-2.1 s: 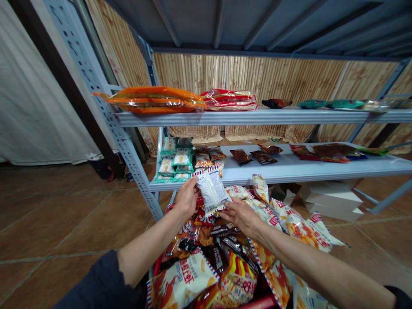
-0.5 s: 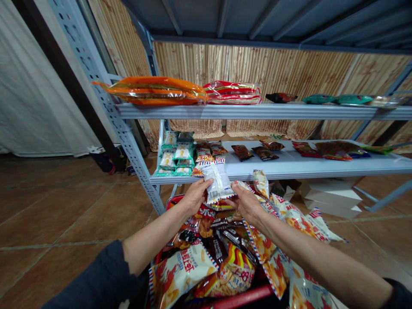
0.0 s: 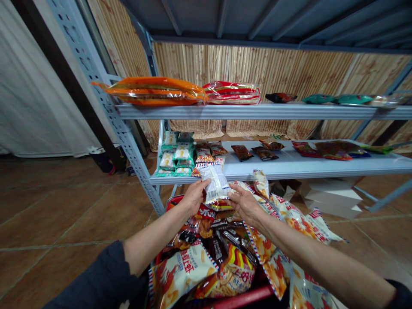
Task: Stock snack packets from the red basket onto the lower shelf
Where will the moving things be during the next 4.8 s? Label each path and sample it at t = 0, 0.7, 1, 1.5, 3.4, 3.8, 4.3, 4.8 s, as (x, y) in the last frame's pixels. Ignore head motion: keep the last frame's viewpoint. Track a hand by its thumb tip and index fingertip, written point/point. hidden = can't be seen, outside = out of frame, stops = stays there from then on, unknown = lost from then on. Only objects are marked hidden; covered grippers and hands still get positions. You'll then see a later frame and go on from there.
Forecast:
white shrimp snack packet with striped edges: (215, 183) (215, 184) (215, 182) (226, 173) (203, 138) (201, 139) stops
left hand: (212, 180)/(212, 180) (213, 181)/(213, 180) (211, 177)/(212, 179) (220, 180)/(221, 179) (203, 145)/(202, 140) (202, 145)/(204, 143) (203, 148)/(206, 144) (206, 152)/(209, 149)
right hand: (227, 193)/(227, 186) (232, 195)/(223, 184) (224, 198)/(223, 181) (230, 182)/(228, 178) (209, 141)/(209, 139) (209, 143)/(208, 141) (205, 143)/(205, 143) (208, 144)/(206, 142)

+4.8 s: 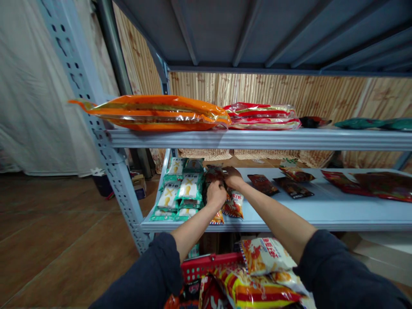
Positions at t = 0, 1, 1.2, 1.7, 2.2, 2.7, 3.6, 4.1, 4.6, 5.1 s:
left hand: (222, 188)/(226, 184) outside outside outside outside/(242, 287) (245, 292)/(242, 289) (246, 290)/(248, 275) outside/(259, 295) outside (251, 295)/(250, 280)

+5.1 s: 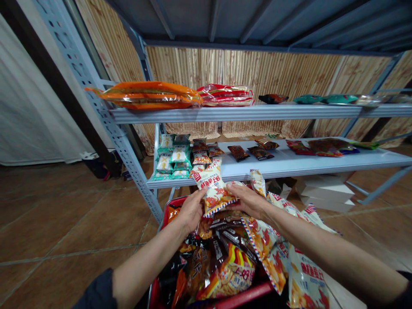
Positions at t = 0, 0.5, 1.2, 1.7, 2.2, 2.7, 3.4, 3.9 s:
white shrimp snack packet with striped edges: (213, 189) (211, 187) (214, 188) (210, 189) (211, 189) (212, 188) (213, 180) (203, 189)
left hand: (210, 189)/(212, 188) (208, 186)/(210, 186) (210, 187)/(212, 188) (207, 189)/(208, 185) (207, 190)/(209, 185) (208, 190)/(209, 187) (208, 190)/(205, 182) (204, 187)/(204, 183)
right hand: (227, 186)/(223, 190) (219, 200)/(220, 201) (219, 202)/(221, 203) (225, 193)/(226, 195) (223, 194)/(221, 196) (222, 194)/(219, 196) (221, 193)/(216, 186) (214, 217)/(205, 200)

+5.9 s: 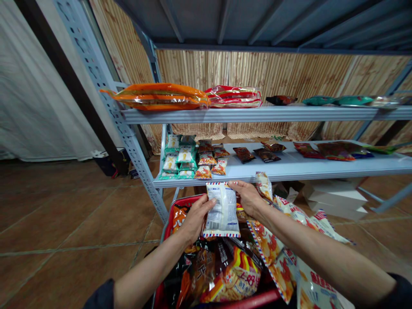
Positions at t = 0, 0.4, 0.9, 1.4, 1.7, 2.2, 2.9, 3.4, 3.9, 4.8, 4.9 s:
white shrimp snack packet with striped edges: (221, 209) (222, 207) (222, 207) (223, 206) (223, 205) (210, 195) (210, 197) (216, 204) stops
left hand: (216, 201)/(220, 194) (220, 206)/(220, 196) (216, 205)/(217, 197) (214, 204)/(217, 197) (218, 203)/(221, 197) (207, 194)/(209, 193) (207, 198)/(208, 193) (210, 204)/(212, 196) (211, 207)/(211, 197) stops

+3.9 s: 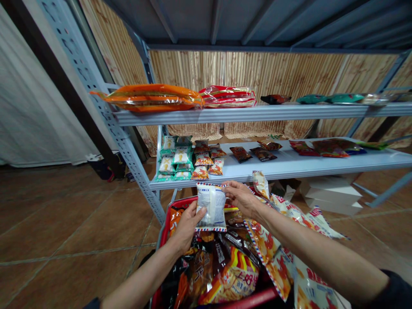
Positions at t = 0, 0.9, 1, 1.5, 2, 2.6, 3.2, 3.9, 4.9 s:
white shrimp snack packet with striped edges: (211, 207) (212, 207) (211, 207) (205, 198) (214, 186) (218, 191) (215, 191) (213, 184) (203, 151)
left hand: (207, 208)/(208, 198) (206, 208)/(209, 201) (206, 207)/(208, 201) (202, 196)/(202, 193) (201, 194)/(209, 189) (206, 197)/(209, 196) (209, 202)/(206, 197) (209, 192)/(208, 190) (201, 160)/(199, 154)
right hand: (221, 189)/(223, 187) (222, 183)/(221, 186) (222, 182)/(221, 186) (217, 200)/(213, 189) (211, 203)/(212, 184) (222, 195)/(220, 188) (219, 200)/(219, 190) (217, 190)/(216, 186) unknown

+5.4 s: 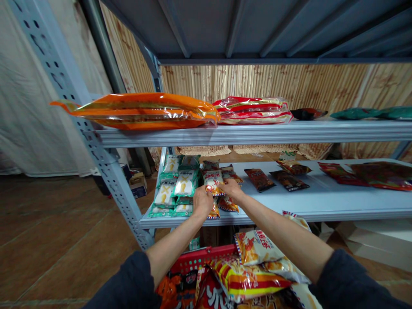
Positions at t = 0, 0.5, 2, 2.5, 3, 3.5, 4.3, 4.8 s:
white shrimp snack packet with striped edges: (257, 246) (257, 246) (257, 246) (257, 246) (257, 246) (258, 249) (241, 260) (250, 265)
left hand: (211, 193)/(211, 186) (212, 187)/(212, 180) (214, 194)/(217, 188) (237, 255)/(243, 253) (226, 279)/(230, 268) (226, 280)/(232, 272) (235, 269)/(235, 250) (249, 307)/(238, 267)

